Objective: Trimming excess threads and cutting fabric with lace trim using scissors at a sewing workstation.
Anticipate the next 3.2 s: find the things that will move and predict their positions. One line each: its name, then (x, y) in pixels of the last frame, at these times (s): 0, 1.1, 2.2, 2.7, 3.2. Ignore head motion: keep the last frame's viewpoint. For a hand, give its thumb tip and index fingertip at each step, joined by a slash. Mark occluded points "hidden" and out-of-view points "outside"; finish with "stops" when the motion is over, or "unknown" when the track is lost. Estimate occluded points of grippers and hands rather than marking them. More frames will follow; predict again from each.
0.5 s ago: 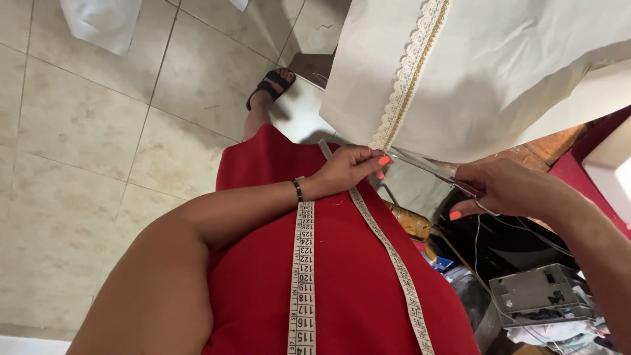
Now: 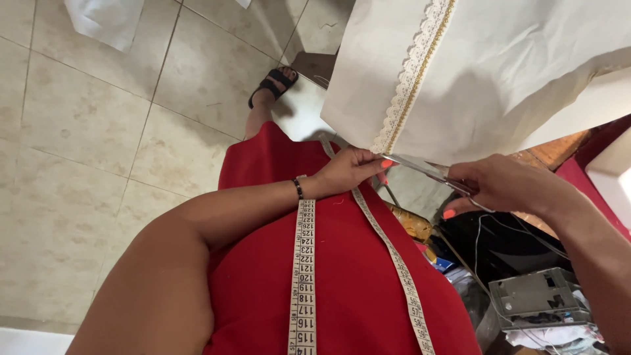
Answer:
metal scissors: (432, 173) (456, 218) (436, 242) (425, 207) (428, 208)
left hand: (388, 163)/(387, 180) (428, 162)/(420, 168) (398, 183)/(389, 153) (384, 175)/(389, 171) (384, 186)/(384, 190)
right hand: (449, 213)/(474, 198) (446, 256)/(445, 245) (424, 276)/(439, 255) (418, 242)/(445, 224) (425, 243)/(454, 226)

